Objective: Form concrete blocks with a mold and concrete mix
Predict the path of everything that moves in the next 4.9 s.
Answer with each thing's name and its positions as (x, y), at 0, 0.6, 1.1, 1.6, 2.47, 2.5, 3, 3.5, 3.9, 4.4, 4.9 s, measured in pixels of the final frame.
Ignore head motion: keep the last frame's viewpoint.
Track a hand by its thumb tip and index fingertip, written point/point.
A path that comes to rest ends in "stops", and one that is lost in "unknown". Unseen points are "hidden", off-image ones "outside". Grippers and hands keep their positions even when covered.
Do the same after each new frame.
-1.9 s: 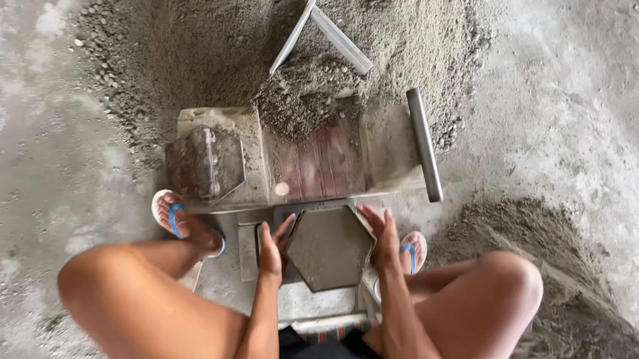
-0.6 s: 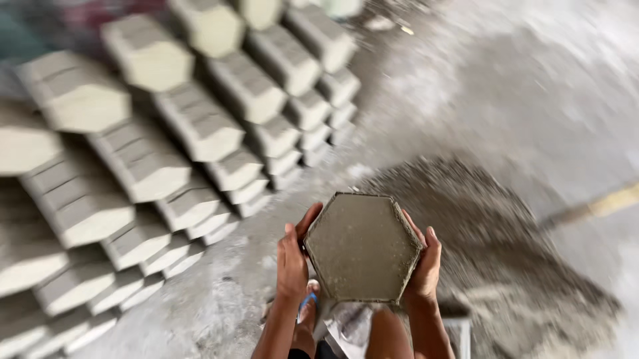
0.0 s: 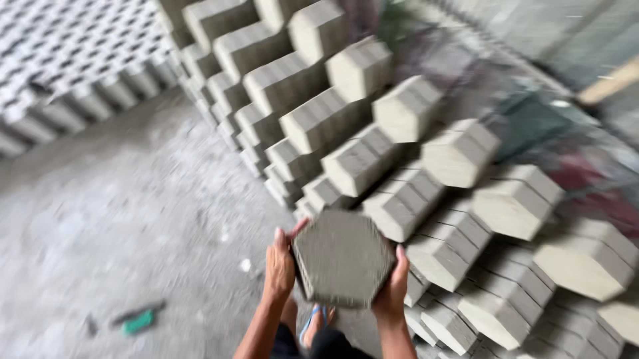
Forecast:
fresh hexagonal concrete block: (342, 257) (156, 80) outside (160, 2) (189, 45) (188, 44) (186, 38) (183, 27) stops
black hexagonal base plate: hidden hidden hidden hidden hidden hidden hidden (172, 22) (152, 7) outside outside
left hand: (279, 235)/(307, 226) (90, 64)/(120, 60) outside outside (178, 29)/(180, 37) (178, 28)/(180, 36) (181, 6)/(179, 21) (165, 4)/(170, 13) outside/(141, 2) outside outside
right hand: (401, 254)/(380, 248) (178, 41)/(180, 56) outside outside/(176, 10) (203, 34)/(203, 49) (204, 34)/(203, 49) (202, 43)/(206, 55) (186, 31)/(189, 37) (161, 15)/(164, 19) outside/(158, 3) outside

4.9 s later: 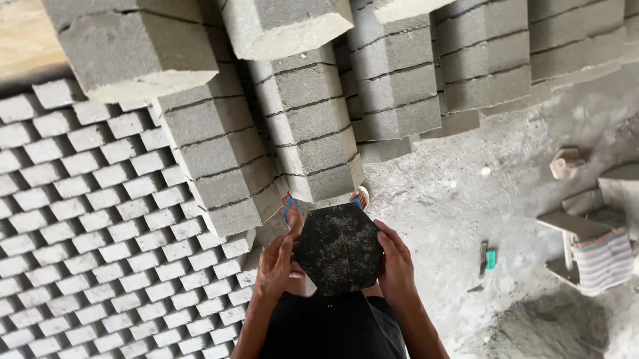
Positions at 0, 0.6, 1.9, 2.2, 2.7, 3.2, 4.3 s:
black hexagonal base plate: (338, 249) (356, 247) outside (568, 262) (533, 247) outside outside
green scrub brush: (490, 259) (490, 259) (490, 259) (490, 259) (497, 260) (633, 251) hidden
left hand: (291, 244)/(303, 245) (303, 247)/(310, 243) outside/(636, 283) (570, 258)/(561, 259) (538, 243)/(527, 240) outside outside
right hand: (382, 241)/(374, 228) (403, 233)/(393, 222) outside/(629, 313) (563, 284)/(560, 281) (512, 265)/(515, 265) outside outside

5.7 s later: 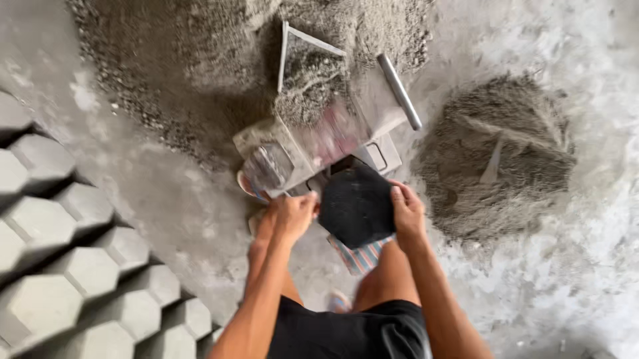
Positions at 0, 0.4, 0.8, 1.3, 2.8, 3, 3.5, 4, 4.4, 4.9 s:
black hexagonal base plate: (357, 206) (389, 154) (377, 124) (350, 135) (325, 137) stops
steel hexagon mold with handles: (344, 168) (344, 168) (344, 168) (344, 168) (365, 199) (344, 158) (329, 144) (319, 128) (317, 127) (320, 131)
metal scraper plate: (284, 57) (284, 57) (284, 57) (284, 57) (284, 57) (284, 57) (284, 57) (284, 57) (284, 57) (269, 46)
metal scraper plate: (316, 42) (316, 42) (316, 42) (316, 42) (316, 42) (316, 42) (316, 42) (316, 42) (316, 42) (300, 36)
left hand: (314, 207)/(316, 224) (333, 154)/(330, 148) (349, 125)/(347, 109) (313, 130)/(312, 119) (322, 216)/(325, 226) (303, 186)/(299, 188) (314, 163)/(299, 157) (303, 147)/(288, 141) (303, 144)/(286, 139) (275, 65)/(275, 65)
right hand: (394, 198)/(391, 192) (418, 115)/(413, 111) (387, 85)/(381, 88) (369, 116)/(365, 113) (404, 165)/(407, 179) (388, 129)/(387, 144) (368, 113)/(370, 122) (357, 97)/(363, 108) (355, 101)/(366, 106) (309, 47)/(305, 38)

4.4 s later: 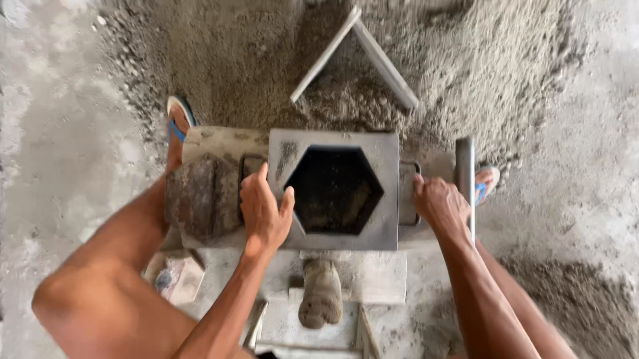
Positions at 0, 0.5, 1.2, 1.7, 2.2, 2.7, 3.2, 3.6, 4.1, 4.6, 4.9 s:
metal scraper plate: (326, 56) (332, 42) (281, 35) (302, 48) (304, 117) (309, 143) (301, 132) (316, 122) (282, 129) (284, 123) (310, 158)
metal scraper plate: (385, 65) (383, 54) (426, 39) (412, 55) (392, 112) (349, 180) (378, 205) (344, 208) (335, 124) (326, 145) (376, 151)
left hand: (291, 198)/(268, 172) (323, 54)/(322, 55) (274, 33)/(270, 30) (304, 64)/(300, 58) (294, 151)/(289, 142) (285, 196)/(288, 180) (281, 181)/(278, 169) (287, 166)/(295, 141) (276, 177)/(270, 160) (279, 171)/(272, 151) (290, 219)/(292, 185)
right hand: (413, 185)/(423, 203) (390, 61)/(392, 45) (433, 34)/(424, 49) (405, 67)/(399, 68) (404, 153)/(396, 153) (363, 198)/(327, 188) (405, 239)/(383, 224) (367, 213)/(364, 213) (366, 128)/(356, 134) (358, 149)/(354, 153) (401, 178)/(387, 161)

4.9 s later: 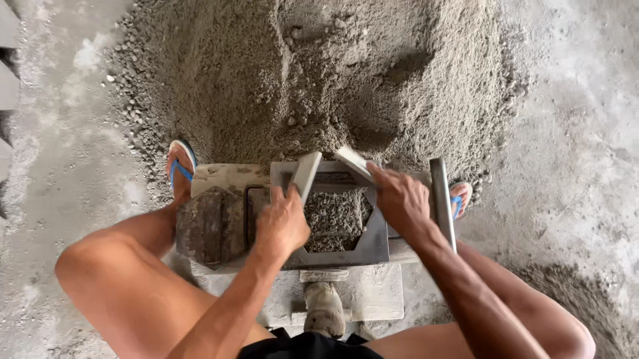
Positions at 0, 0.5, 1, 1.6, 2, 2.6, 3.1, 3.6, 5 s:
metal scraper plate: (305, 177) (321, 170) (352, 111) (341, 102) (332, 109) stops
metal scraper plate: (359, 167) (343, 292) (436, 212) (367, 99) (370, 119) stops
wooden hexagonal press with handle: hidden hidden hidden hidden hidden outside (116, 341) outside (341, 237)
steel pipe: (442, 209) (442, 209) (442, 209) (442, 209) (442, 209) (442, 209) (442, 209) (442, 209) (405, 206)
left hand: (292, 226)/(292, 199) (298, 191)/(310, 173) (328, 124)/(336, 121) (337, 119)/(327, 110) (255, 193)/(254, 194) (92, 230)/(87, 212) (159, 312)/(155, 309) (51, 237)/(26, 203) (318, 242)/(312, 198)
right hand: (382, 186)/(369, 174) (362, 273)/(360, 277) (437, 221)/(441, 232) (366, 130)/(376, 121) (406, 201)/(403, 196) (89, 230)/(89, 220) (99, 337)/(98, 325) (127, 212)/(134, 235) (403, 242)/(418, 227)

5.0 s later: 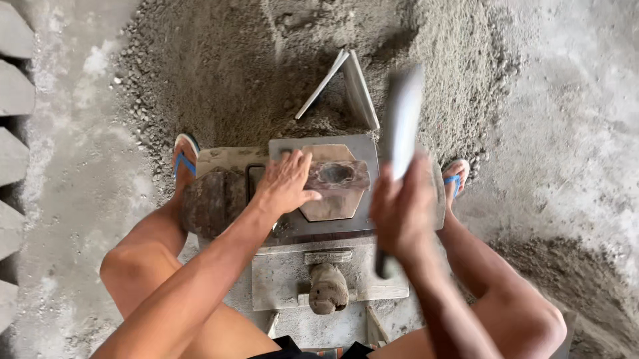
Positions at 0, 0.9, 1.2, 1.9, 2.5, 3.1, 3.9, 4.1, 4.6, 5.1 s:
wooden hexagonal press with handle: (332, 181) (322, 182) (325, 184) (331, 179) (333, 179) (323, 185) (122, 305) (103, 322) (148, 297) (218, 257)
steel pipe: (397, 170) (353, 225) (355, 233) (354, 223) (403, 202) (387, 197) stops
left hand: (316, 204)/(307, 164) (313, 201)/(305, 171) (311, 199)/(307, 174) (313, 200)/(306, 172) (343, 201)/(334, 168) (330, 201)/(322, 171) (152, 300)/(122, 291) (141, 297)/(112, 290) (269, 179)/(254, 153) (331, 218)/(306, 189)
right hand: (385, 171)/(400, 162) (339, 187)/(334, 214) (338, 196)/(335, 226) (342, 206)/(342, 229) (418, 208)/(416, 202) (348, 202)/(340, 162) (148, 291)/(129, 286) (125, 295)/(105, 289) (336, 201)/(356, 183) (323, 182)/(333, 154)

